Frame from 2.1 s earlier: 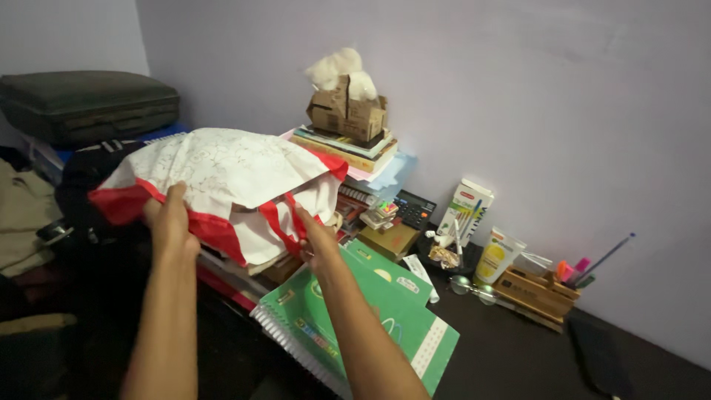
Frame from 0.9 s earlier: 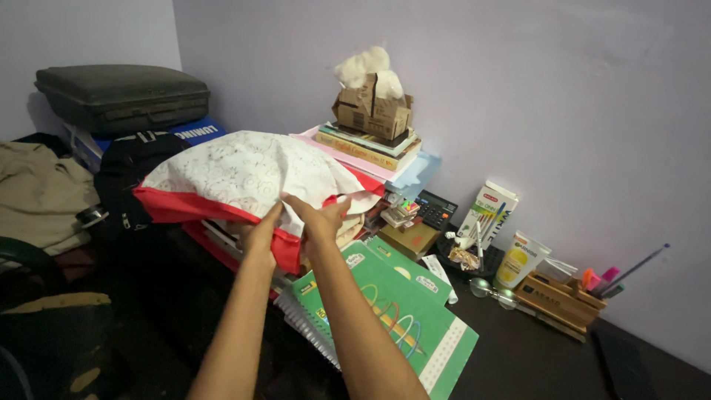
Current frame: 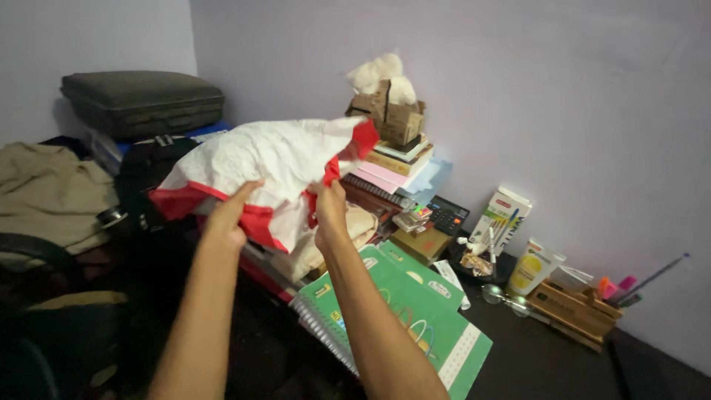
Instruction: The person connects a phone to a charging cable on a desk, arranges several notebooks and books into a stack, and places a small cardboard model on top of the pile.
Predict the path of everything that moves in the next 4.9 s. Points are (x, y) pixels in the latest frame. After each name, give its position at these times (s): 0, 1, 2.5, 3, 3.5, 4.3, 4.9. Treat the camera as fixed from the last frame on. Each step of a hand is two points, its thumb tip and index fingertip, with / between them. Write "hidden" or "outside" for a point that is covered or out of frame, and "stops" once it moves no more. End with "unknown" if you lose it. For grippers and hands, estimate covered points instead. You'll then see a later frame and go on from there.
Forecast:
white cloth bag with red trim: (267, 176) outside outside outside outside hidden hidden
green spiral notebook: (394, 322) (394, 322) (394, 322) (394, 322) (394, 322) (394, 322) (401, 340)
left hand: (261, 184)/(253, 176) outside outside outside outside (321, 281)/(311, 268) (351, 310)/(330, 284)
right hand: (312, 185)/(314, 184) (122, 213)/(111, 171) outside outside outside (333, 309)/(336, 283) (375, 341)/(381, 315)

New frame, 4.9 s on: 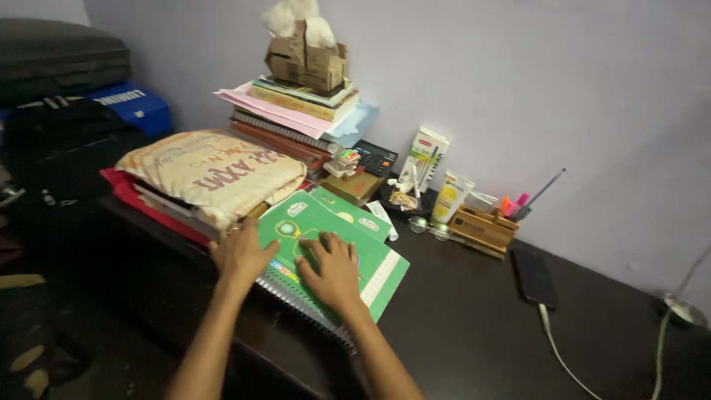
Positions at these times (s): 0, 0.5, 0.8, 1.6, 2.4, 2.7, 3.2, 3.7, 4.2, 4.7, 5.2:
green spiral notebook: (322, 258) (318, 259) (319, 244) (276, 151) (228, 146) (227, 146) (225, 145) (199, 155) stops
green spiral notebook: (352, 218) (352, 218) (352, 218) (352, 218) (352, 218) (352, 218) (352, 218) (320, 244) (319, 245) (295, 192) (273, 160)
left hand: (278, 243)/(255, 222) (276, 239)/(264, 241) (290, 224)/(284, 212) (131, 169)/(164, 143) (239, 222)/(252, 222) (243, 222)/(255, 222) (259, 225)/(257, 224) (269, 258)/(237, 238) (272, 236)/(262, 234) (263, 194)/(245, 179) (239, 175)/(239, 156)
right hand: (299, 263)/(304, 241) (320, 257)/(333, 241) (334, 245)/(347, 226) (353, 187)/(351, 174) (266, 166)/(270, 167) (253, 161)/(255, 163) (269, 162)/(268, 159) (313, 257)/(321, 236) (315, 257)/(321, 239) (321, 237)/(336, 217) (301, 166)/(303, 151)

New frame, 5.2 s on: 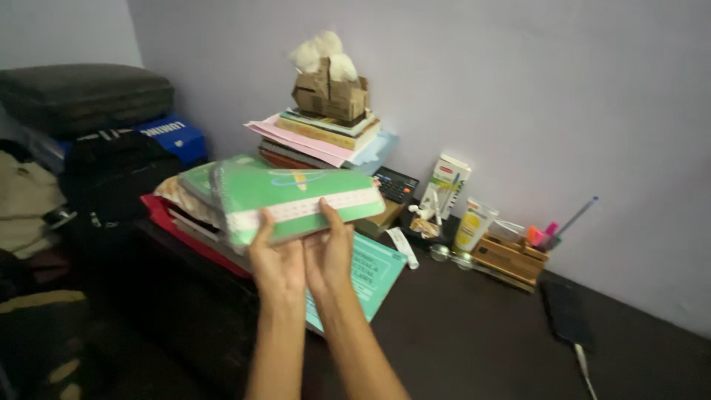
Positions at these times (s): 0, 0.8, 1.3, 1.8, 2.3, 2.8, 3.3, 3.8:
green spiral notebook: (298, 200) (247, 172) (254, 179) (247, 172) (250, 177) stops
thick teal textbook: (364, 276) (364, 276) (364, 276) (364, 276) (364, 276) (341, 277) (346, 284) (359, 283)
left hand: (266, 211)/(267, 191) (256, 243)/(281, 233) (259, 243)/(282, 235) (270, 242)/(289, 238) (289, 245)/(295, 244) (309, 263)/(290, 253) (309, 275)/(287, 274) (332, 268)/(313, 261)
right hand: (325, 203)/(327, 186) (293, 175)/(296, 168) (299, 184)/(300, 184) (292, 189)/(318, 176) (319, 249)/(330, 230) (349, 288)/(380, 265) (363, 293)/(388, 271) (378, 298)/(397, 280)

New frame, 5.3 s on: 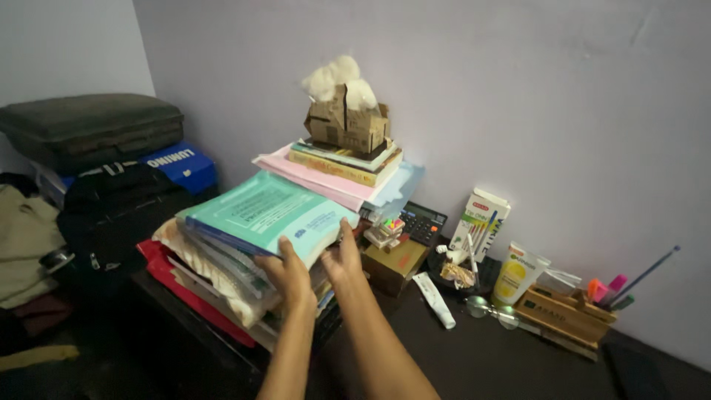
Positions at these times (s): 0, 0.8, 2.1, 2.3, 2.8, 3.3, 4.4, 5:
left hand: (283, 238)/(262, 246) (293, 241)/(242, 233) (301, 261)/(273, 241) (298, 265)/(272, 241) (301, 263)/(273, 242) (299, 267)/(271, 244) (291, 272)/(271, 243) (290, 275)/(276, 252)
right hand: (344, 219)/(333, 217) (333, 237)/(328, 238) (340, 264)/(337, 237) (344, 266)/(340, 240) (351, 281)/(333, 272) (349, 304)/(349, 291) (365, 336)/(366, 328) (403, 323)/(392, 321)

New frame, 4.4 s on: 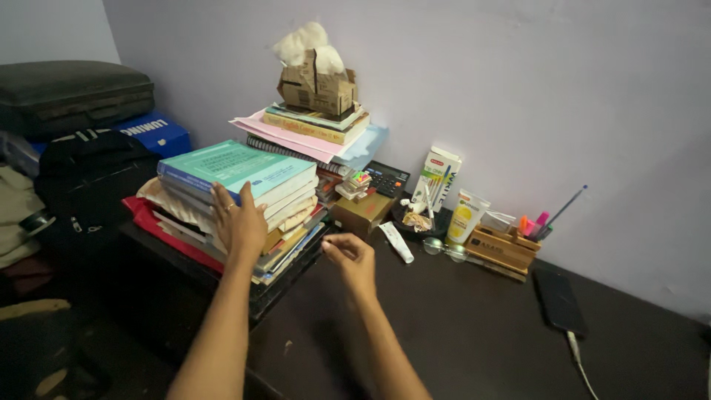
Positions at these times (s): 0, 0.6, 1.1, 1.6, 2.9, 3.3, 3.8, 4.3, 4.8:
left hand: (264, 205)/(244, 180) (263, 205)/(249, 187) (264, 203)/(250, 184) (269, 195)/(241, 186) (273, 169)/(252, 177) (272, 170)/(251, 179) (286, 111)/(266, 102) (289, 78)/(265, 75) (288, 68)/(271, 71)
right hand: (326, 247)/(327, 241) (362, 250)/(353, 249) (364, 240)/(363, 236) (325, 221)/(330, 214) (316, 136)/(330, 112) (313, 128)/(335, 114) (313, 122)/(337, 106) (317, 117)/(333, 99) (319, 118)/(335, 101)

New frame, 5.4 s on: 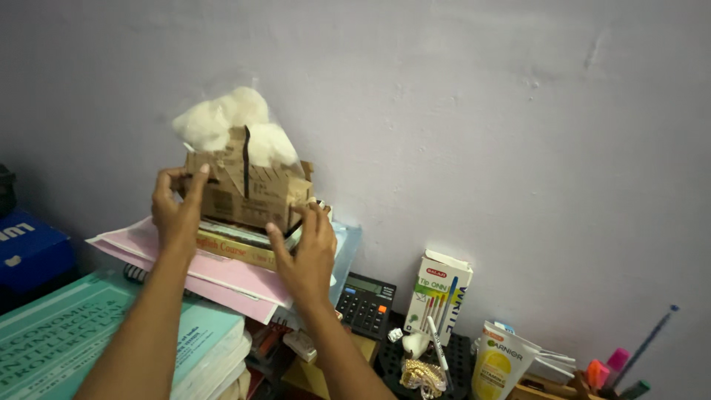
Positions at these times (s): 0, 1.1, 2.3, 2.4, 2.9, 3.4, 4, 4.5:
small torn cardboard box: (247, 192) (250, 198) outside outside outside outside stops
clear plastic bag of cotton: (235, 124) (236, 117) outside outside outside outside outside outside
left hand: (206, 171)/(194, 177) (208, 167)/(190, 163) outside outside outside outside outside outside
right hand: (269, 227)/(297, 208) (272, 227)/(323, 193) outside outside outside outside outside outside

